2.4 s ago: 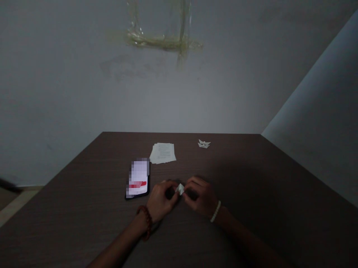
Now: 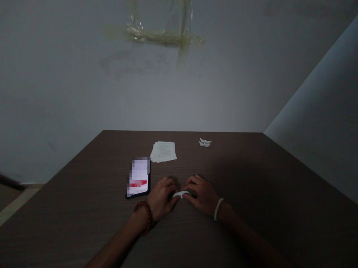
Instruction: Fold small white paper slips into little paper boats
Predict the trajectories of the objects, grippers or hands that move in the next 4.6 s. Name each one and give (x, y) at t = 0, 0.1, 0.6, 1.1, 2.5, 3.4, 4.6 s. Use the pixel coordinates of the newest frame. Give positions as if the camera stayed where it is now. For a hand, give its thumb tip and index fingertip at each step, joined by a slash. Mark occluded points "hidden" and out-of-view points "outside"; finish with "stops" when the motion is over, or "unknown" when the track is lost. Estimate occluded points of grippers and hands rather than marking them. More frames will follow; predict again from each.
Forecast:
left hand: (180, 196)/(179, 195) (180, 197)/(179, 195) (180, 194)/(181, 199) (181, 194)/(182, 200) (179, 191)/(181, 194) (177, 199)/(174, 203) (181, 202)/(177, 204)
right hand: (184, 196)/(184, 192) (184, 196)/(185, 192) (183, 196)/(184, 195) (182, 194)/(182, 197) (185, 188)/(187, 191) (189, 193)/(181, 191) (197, 196)/(192, 192)

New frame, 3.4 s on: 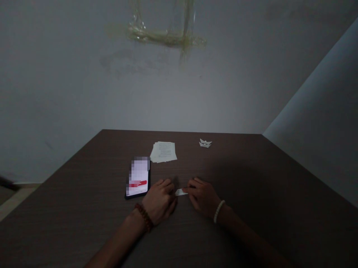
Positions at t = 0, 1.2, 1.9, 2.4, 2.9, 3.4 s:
left hand: (177, 199)/(174, 204) (181, 202)/(177, 205) (181, 203)/(177, 205) (177, 194)/(178, 198) (175, 192)/(178, 187) (175, 189)/(179, 190)
right hand: (189, 194)/(181, 192) (197, 197)/(192, 193) (194, 196)/(189, 190) (188, 192)/(187, 191) (185, 189)/(184, 191) (188, 185)/(188, 189)

